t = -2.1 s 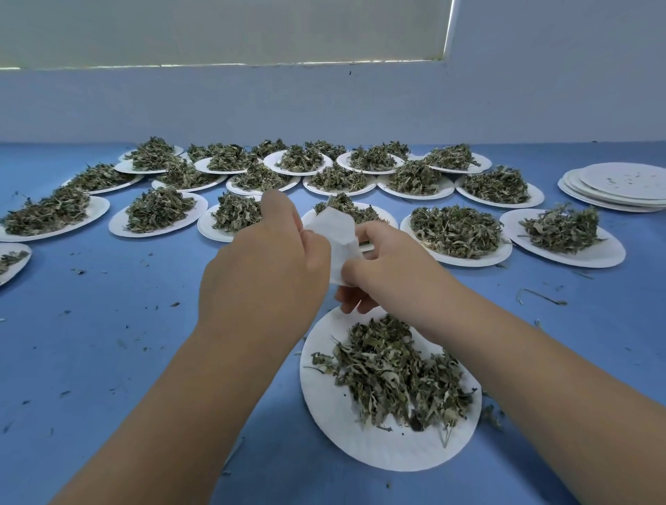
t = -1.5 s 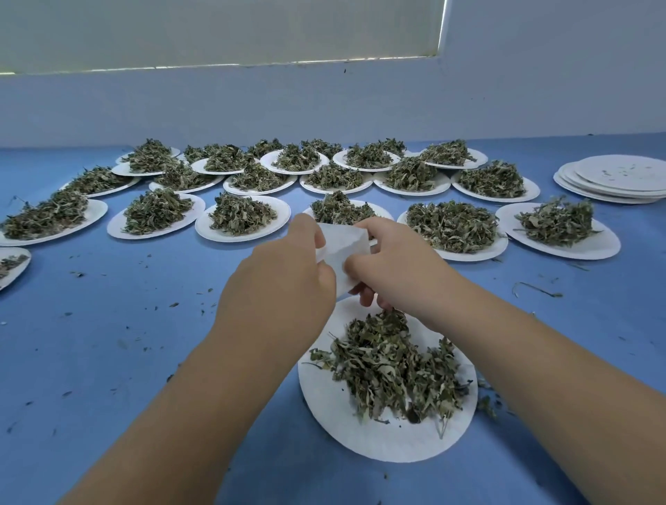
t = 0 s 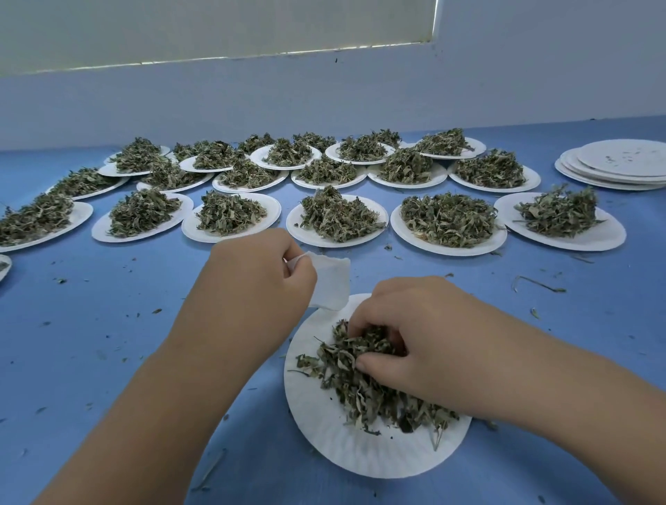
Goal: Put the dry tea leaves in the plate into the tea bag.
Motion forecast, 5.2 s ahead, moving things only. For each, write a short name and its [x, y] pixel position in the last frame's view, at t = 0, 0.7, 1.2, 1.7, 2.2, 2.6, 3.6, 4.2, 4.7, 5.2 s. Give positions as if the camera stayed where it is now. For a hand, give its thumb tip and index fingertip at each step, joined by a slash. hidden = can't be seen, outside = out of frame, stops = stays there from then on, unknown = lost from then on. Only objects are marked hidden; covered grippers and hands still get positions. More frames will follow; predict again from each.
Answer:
white drawstring tea bag: [329, 281] [339, 275] [350, 272] [343, 274] [347, 285] [350, 284] [353, 286] [339, 275] [359, 284] [349, 290]
pile of dry tea leaves: [373, 380] [373, 366] [377, 366] [380, 373] stops
left hand: [302, 253]/[299, 276] [321, 256]/[323, 269] [344, 267]/[348, 278] [347, 267]/[360, 283] [342, 260]/[350, 276] [334, 257]/[340, 274] [345, 261]/[354, 276] [323, 235]/[333, 248] [353, 254]/[364, 270] [345, 248]/[361, 260]
right hand: [343, 355]/[331, 333] [374, 295]/[361, 291] [358, 288]/[364, 282] [349, 295]/[353, 280] [354, 270]/[392, 278] [323, 350]/[386, 292] [350, 296]/[355, 279] [349, 307]/[379, 262] [357, 284]/[370, 284] [322, 318]/[326, 314]

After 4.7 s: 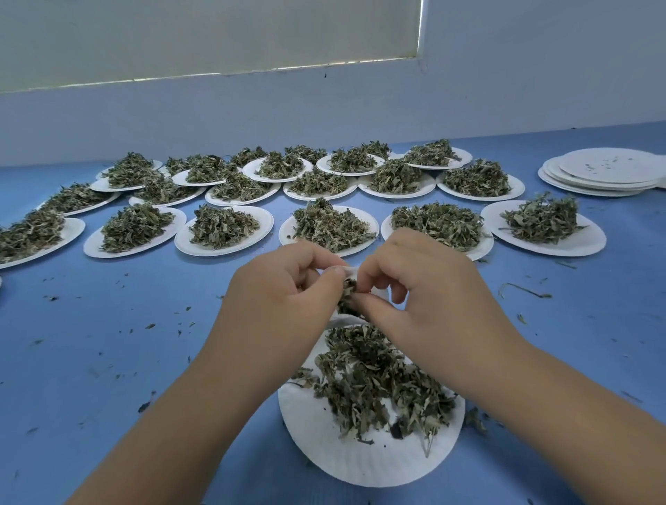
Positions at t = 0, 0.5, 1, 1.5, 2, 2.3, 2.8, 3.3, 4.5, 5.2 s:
white drawstring tea bag: [350, 295] [340, 301] [316, 277] [322, 282] [324, 286] [321, 282] [348, 293] [342, 286] [321, 274] [303, 277]
left hand: [343, 266]/[353, 280] [335, 260]/[350, 271] [292, 236]/[310, 246] [299, 245]/[314, 254] [302, 250]/[316, 259] [298, 244]/[313, 253] [332, 266]/[342, 282] [326, 265]/[338, 284] [316, 242]/[325, 254] [286, 231]/[297, 238]
right hand: [348, 295]/[360, 294] [313, 330]/[318, 325] [373, 370]/[367, 342] [429, 463]/[348, 361] [396, 417]/[367, 385] [404, 394]/[385, 372] [360, 313]/[353, 288] [328, 289]/[343, 277] [339, 318]/[326, 303] [342, 433]/[326, 336]

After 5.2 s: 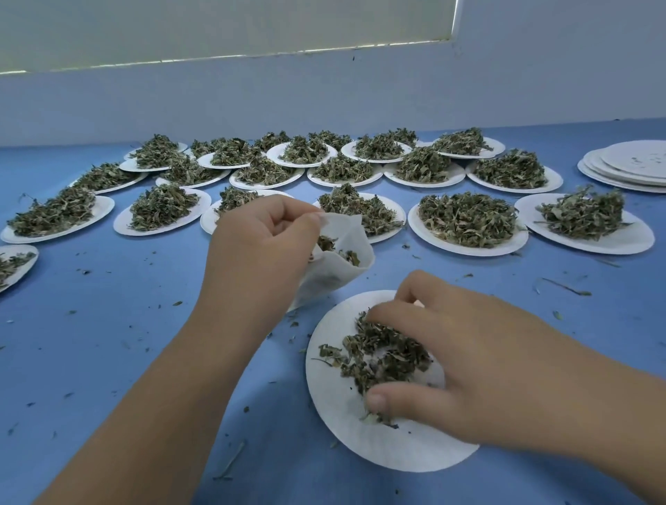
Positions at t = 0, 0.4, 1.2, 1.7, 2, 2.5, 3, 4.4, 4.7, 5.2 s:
white drawstring tea bag: [333, 260] [340, 263] [351, 266] [360, 280] [357, 271] [363, 276] [355, 272] [352, 278] [345, 271] [339, 267]
pile of dry tea leaves: [376, 359] [370, 360] [415, 315] [389, 272] [373, 262] [376, 274] [368, 262] [369, 360] stops
left hand: [318, 212]/[329, 221] [323, 218]/[337, 227] [331, 224]/[345, 234] [348, 237]/[360, 251] [347, 235]/[361, 247] [356, 244]/[370, 256] [343, 231]/[360, 244] [342, 229]/[359, 237] [343, 225]/[355, 232] [326, 213]/[343, 222]
right hand: [377, 419]/[356, 321] [355, 389]/[344, 352] [393, 322]/[387, 299] [362, 264]/[359, 257] [352, 272]/[357, 241] [365, 271]/[371, 259] [374, 246]/[377, 228] [402, 242]/[383, 237] [361, 286]/[349, 263] [394, 251]/[377, 252]

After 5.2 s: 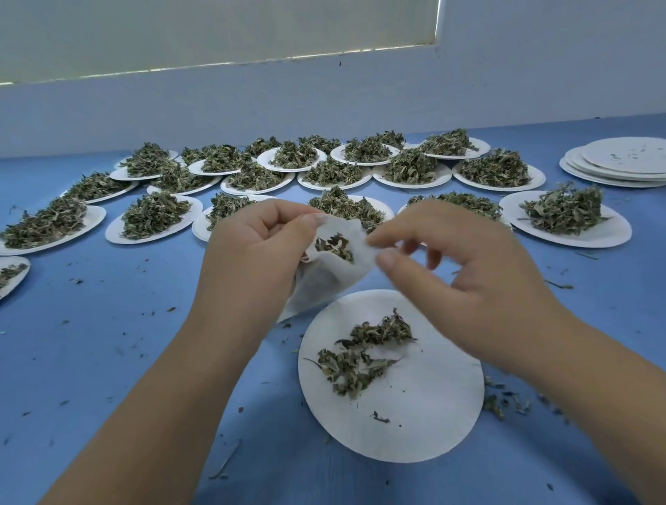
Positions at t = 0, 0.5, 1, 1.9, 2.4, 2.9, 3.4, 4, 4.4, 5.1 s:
white drawstring tea bag: [328, 268] [323, 261] [328, 260] [331, 266] [336, 266] [350, 271] [373, 285] [377, 287] [373, 285] [363, 275]
pile of dry tea leaves: [359, 356] [359, 356] [348, 373] [375, 366] [365, 369] [419, 310] [397, 283] [392, 283] [380, 278] [365, 267]
left hand: [314, 216]/[330, 224] [300, 210]/[316, 214] [304, 210]/[320, 214] [313, 214]/[329, 219] [314, 216]/[332, 222] [329, 226]/[348, 233] [363, 249]/[382, 257] [369, 254]/[389, 263] [358, 244]/[376, 250] [338, 227]/[362, 238]
right hand: [378, 250]/[362, 252] [347, 370]/[345, 314] [317, 408]/[300, 358] [347, 407]/[329, 333] [347, 364]/[334, 361] [379, 309]/[369, 302] [382, 277]/[362, 270] [379, 290]/[371, 285] [379, 273]/[363, 271] [411, 377]/[367, 353]

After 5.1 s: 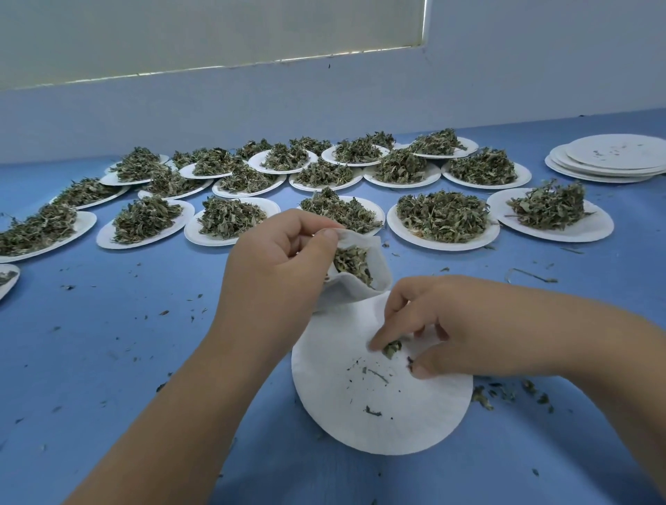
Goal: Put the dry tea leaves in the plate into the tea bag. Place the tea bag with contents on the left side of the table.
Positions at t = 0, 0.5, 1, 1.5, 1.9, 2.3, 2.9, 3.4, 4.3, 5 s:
white drawstring tea bag: [352, 273] [355, 273] [368, 280] [378, 282] [396, 291] [403, 302] [407, 287] [416, 285] [398, 220] [271, 218]
pile of dry tea leaves: [352, 264] [354, 265] [365, 275] [376, 271] [395, 275] hidden hidden hidden hidden hidden
left hand: [327, 227]/[349, 237] [330, 229]/[353, 236] [347, 238]/[366, 247] [356, 246]/[376, 253] [387, 263]/[407, 266] [394, 269]/[410, 278] [401, 265]/[424, 268] [411, 273]/[435, 272] [355, 239]/[369, 222] [248, 266]/[255, 252]
right hand: [401, 372]/[357, 350] [394, 340]/[376, 351] [387, 281]/[385, 273] [358, 290]/[376, 255] [366, 290]/[374, 276] [381, 277]/[388, 284] [368, 287]/[366, 273] [383, 280]/[386, 276] [369, 258]/[381, 222] [264, 216]/[268, 227]

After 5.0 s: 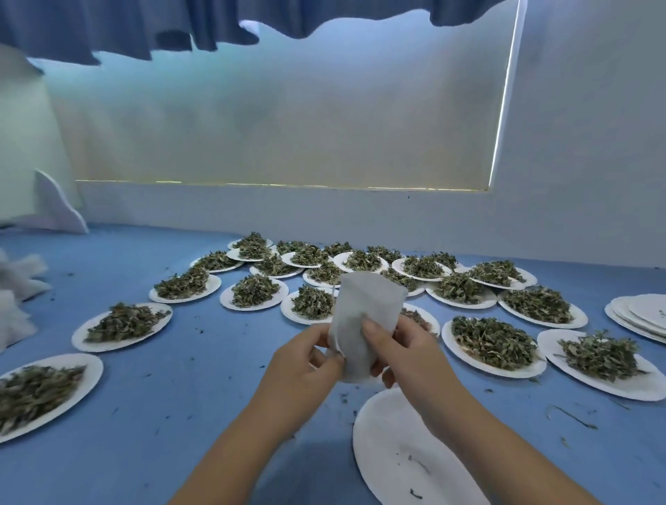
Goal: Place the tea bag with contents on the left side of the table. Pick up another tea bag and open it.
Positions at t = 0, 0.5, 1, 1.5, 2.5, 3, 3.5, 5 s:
white drawstring tea bag: [364, 323] [46, 331] outside outside hidden hidden hidden hidden
white paper plate: [421, 463] [421, 463] [421, 463] [421, 463] [421, 463] [421, 463] [455, 419] outside
left hand: [341, 350]/[350, 343] [60, 364]/[50, 359] outside outside [340, 368]/[342, 374] [378, 403]/[370, 378] [390, 377]/[389, 359] [582, 385]/[599, 383]
right hand: [362, 322]/[360, 327] [36, 323]/[54, 345] [128, 320]/[117, 339] [136, 316]/[117, 338] [374, 329]/[361, 337] [490, 404]/[513, 439] [507, 395]/[497, 389] outside

